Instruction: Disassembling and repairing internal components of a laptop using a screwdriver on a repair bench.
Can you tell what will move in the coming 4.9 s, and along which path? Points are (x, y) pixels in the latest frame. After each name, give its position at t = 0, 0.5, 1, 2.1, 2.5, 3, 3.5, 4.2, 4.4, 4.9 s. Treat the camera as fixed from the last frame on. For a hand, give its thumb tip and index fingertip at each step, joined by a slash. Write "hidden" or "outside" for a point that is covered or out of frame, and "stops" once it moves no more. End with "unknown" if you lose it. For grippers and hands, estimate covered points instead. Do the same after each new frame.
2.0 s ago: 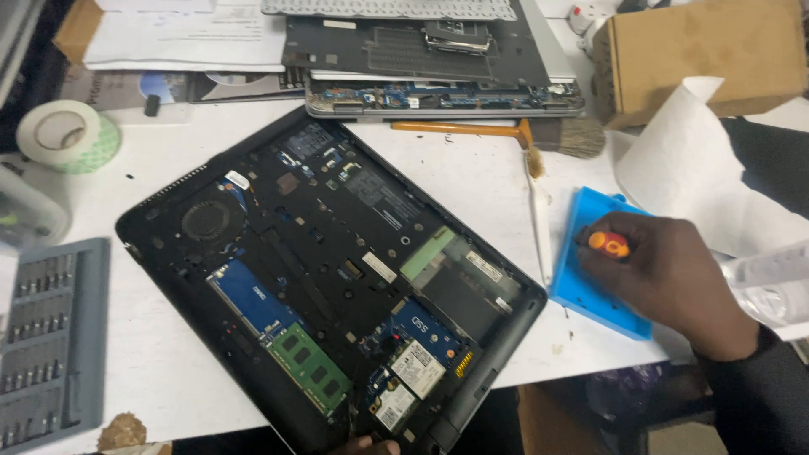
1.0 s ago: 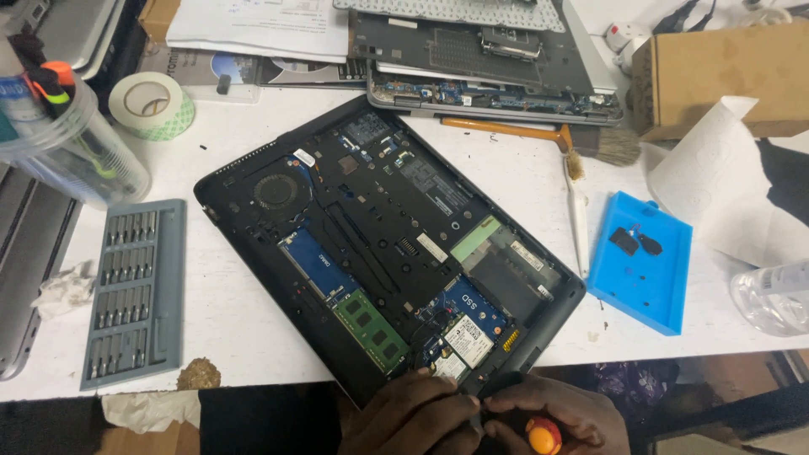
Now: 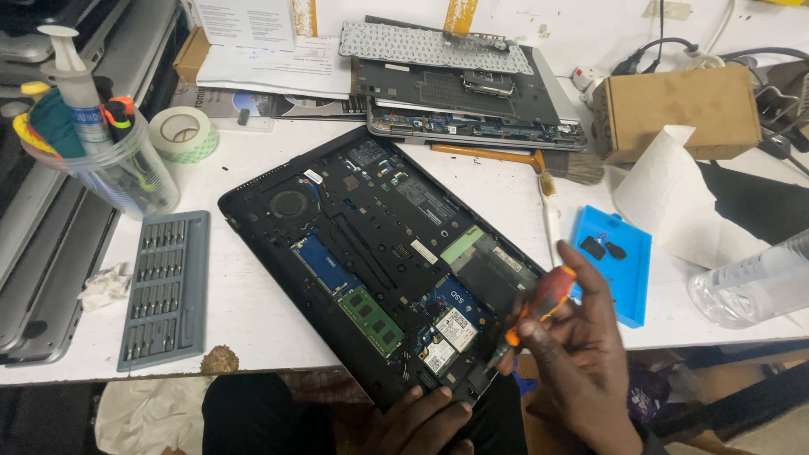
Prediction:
red and orange screwdriver: (537, 307) (513, 319) (524, 324) (513, 399) (515, 356) (506, 355) (503, 370) (518, 377) (526, 375) (533, 377)
left hand: (471, 440)/(471, 440) (468, 433)/(471, 412) (472, 438)/(470, 417) (484, 446)/(473, 418) (481, 450)/(471, 417) (468, 433)/(471, 418) (489, 411)/(495, 341) (518, 400)/(516, 317) (534, 419)/(527, 331) (529, 398)/(524, 305)
right hand: (519, 326)/(559, 247) (496, 341)/(525, 265) (500, 350)/(537, 279) (510, 401)/(480, 383) (500, 388)/(514, 320) (490, 389)/(516, 327) (534, 390)/(516, 356) (547, 406)/(527, 383) (521, 413)/(544, 369) (561, 412)/(545, 387)

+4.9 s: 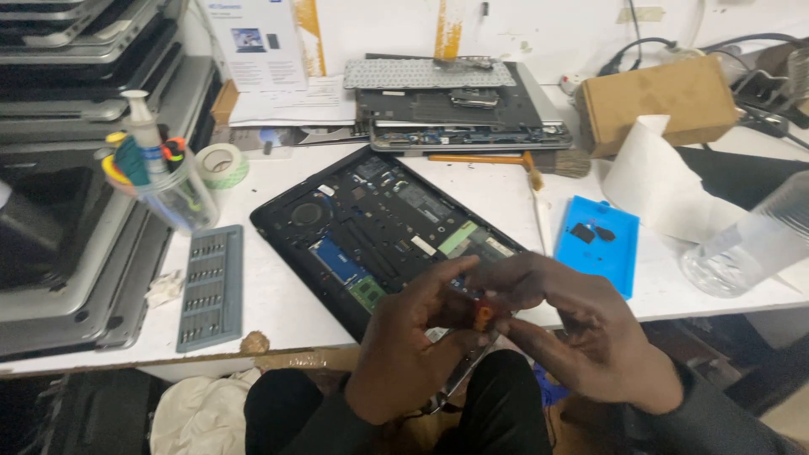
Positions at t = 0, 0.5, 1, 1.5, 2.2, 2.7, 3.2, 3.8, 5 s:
red and orange screwdriver: (487, 313) (497, 318) (486, 320) (484, 321) (513, 307) (506, 366) (465, 377) (642, 285) hidden
metal screwdriver bit: hidden hidden hidden hidden (476, 366) hidden hidden hidden (643, 210)
left hand: (488, 333)/(482, 263) (502, 345)/(485, 251) (488, 344)/(478, 267) (467, 359)/(478, 287) (465, 344)/(466, 280) (441, 339)/(447, 313) (423, 363)/(434, 346) (447, 378)/(447, 345) unknown
right hand: (501, 330)/(492, 317) (488, 343)/(508, 320) (496, 341)/(500, 314) (489, 344)/(501, 312) (510, 334)/(525, 285) (491, 383)/(497, 359) (479, 375)/(459, 341) (635, 295)/(639, 255) (630, 215)/(619, 213)

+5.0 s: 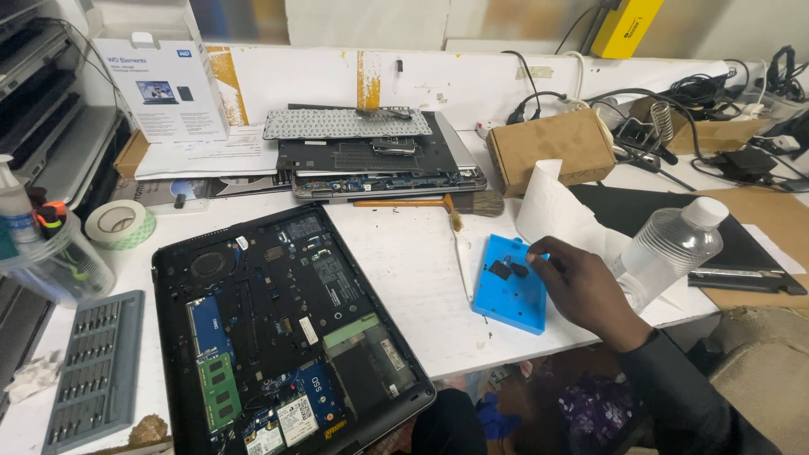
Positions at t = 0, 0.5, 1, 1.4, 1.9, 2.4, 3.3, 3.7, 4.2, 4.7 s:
black laptop with exposed internals: hidden hidden (327, 361) (322, 349) (320, 335) (350, 304) (333, 299) (337, 300) (351, 299) (351, 299)
red and orange screwdriver: hidden hidden hidden hidden hidden hidden hidden hidden (444, 249) (374, 381)
black hard drive in metal caddy: (394, 147) (394, 147) (394, 147) (394, 147) (394, 147) (394, 147) (382, 145) (387, 139) (352, 226) (245, 308)
metal screwdriver bit: (544, 257) (524, 278) (525, 287) stops
right hand: (537, 259)/(529, 256) (533, 276)/(528, 263) (540, 290)/(531, 274) (442, 407)/(417, 381) (348, 438)/(344, 424) (301, 404)/(311, 382) (363, 142)/(401, 140) (379, 139)/(419, 139) (381, 227)/(385, 234) (290, 308)/(279, 318)

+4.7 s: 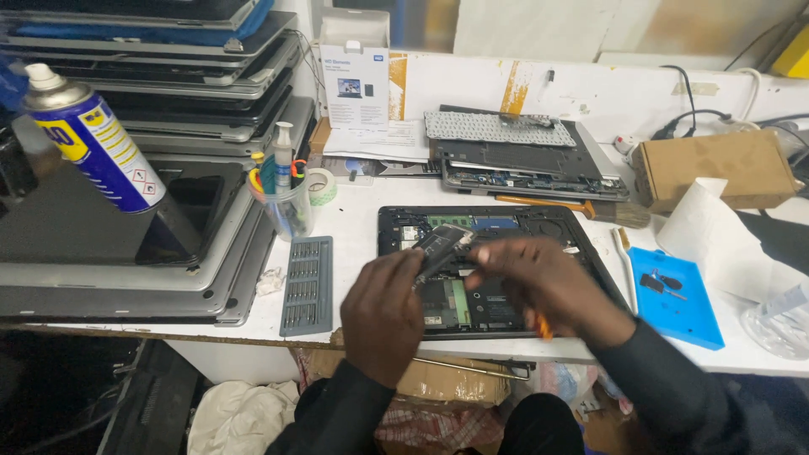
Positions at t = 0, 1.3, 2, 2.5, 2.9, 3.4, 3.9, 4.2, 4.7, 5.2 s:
black hard drive in metal caddy: (441, 249) (441, 275) (436, 295) (433, 295) (434, 297) (434, 299) (431, 300) (429, 300) (433, 298) hidden
left hand: (401, 286)/(416, 251) (408, 271)/(408, 261) (414, 319)/(393, 248) (411, 314)/(392, 253) (410, 316)/(404, 266) (409, 314)/(406, 270) (413, 314)/(400, 261) (410, 311)/(396, 261) (408, 313)/(400, 265) (436, 301)/(436, 304)
right hand: (481, 253)/(464, 262) (465, 318)/(446, 249) (466, 325)/(448, 283) (461, 326)/(443, 292) (461, 318)/(447, 284) (471, 299)/(468, 306) (464, 295)/(472, 307) (461, 295)/(462, 308) (469, 309)/(460, 301) (433, 326)/(410, 252)

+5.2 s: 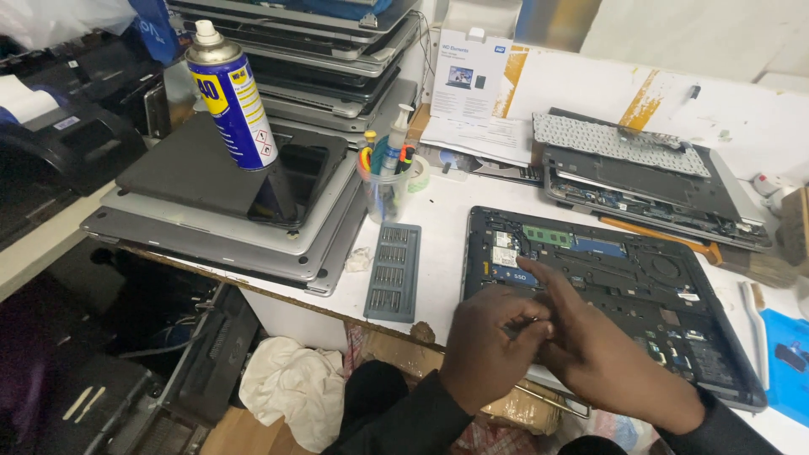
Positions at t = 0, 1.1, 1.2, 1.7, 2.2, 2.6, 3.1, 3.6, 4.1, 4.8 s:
red and orange screwdriver: hidden (587, 297) (600, 300) (606, 307) (601, 303) (597, 303) (596, 303) (600, 301) (630, 303) (603, 284)
metal screwdriver bit: hidden hidden hidden hidden hidden hidden hidden (429, 246) (555, 317) (546, 310)
left hand: (550, 322)/(546, 324) (379, 235)/(382, 224) (384, 234)/(383, 235) (393, 236)/(388, 235) (385, 213)/(394, 211) (382, 222)/(392, 223) (391, 230)/(395, 229) (421, 239)/(434, 225) (535, 332)/(540, 319) (466, 305)/(491, 282)
right hand: (532, 344)/(519, 261) (581, 307)/(581, 290) (595, 302)/(598, 299) (602, 308)/(598, 299) (588, 306)/(592, 296) (582, 308)/(585, 298) (582, 308)/(585, 298) (585, 306)/(590, 292) (626, 310)/(629, 274) (602, 281)/(593, 252)

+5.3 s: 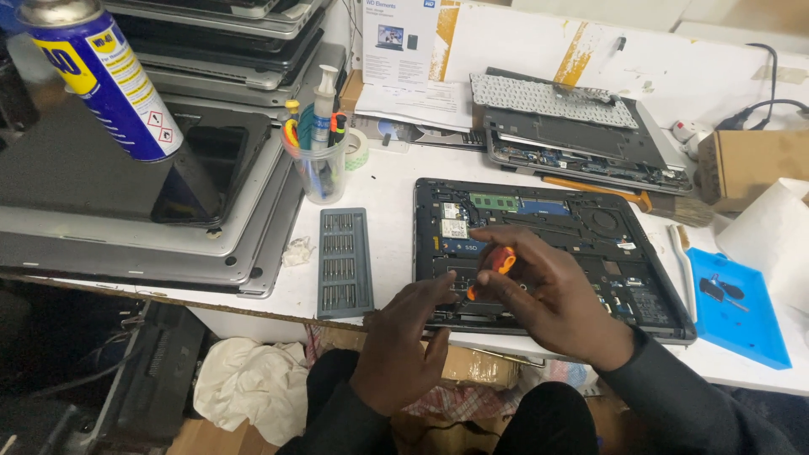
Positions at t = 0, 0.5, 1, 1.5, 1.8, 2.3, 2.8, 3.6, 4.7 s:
red and orange screwdriver: (493, 268) (482, 265) (480, 268) (461, 271) (469, 274) (465, 275) (476, 268) (464, 275) (523, 208)
metal screwdriver bit: (460, 307) (450, 305) (448, 308) hidden hidden hidden hidden hidden (493, 248)
left hand: (446, 330)/(452, 274) (442, 332)/(448, 280) (443, 332)/(447, 280) (442, 330)/(449, 281) (482, 326)/(464, 251) (478, 299)/(470, 213) (482, 291)/(470, 218) (464, 303)/(465, 228) (472, 347)/(486, 305)
right hand: (483, 280)/(471, 240) (473, 277)/(458, 239) (470, 278)/(455, 242) (456, 309)/(465, 259) (460, 292)/(493, 277) (475, 271)/(478, 273) (471, 273)/(482, 262) (463, 287)/(473, 272) (516, 222)/(536, 191)

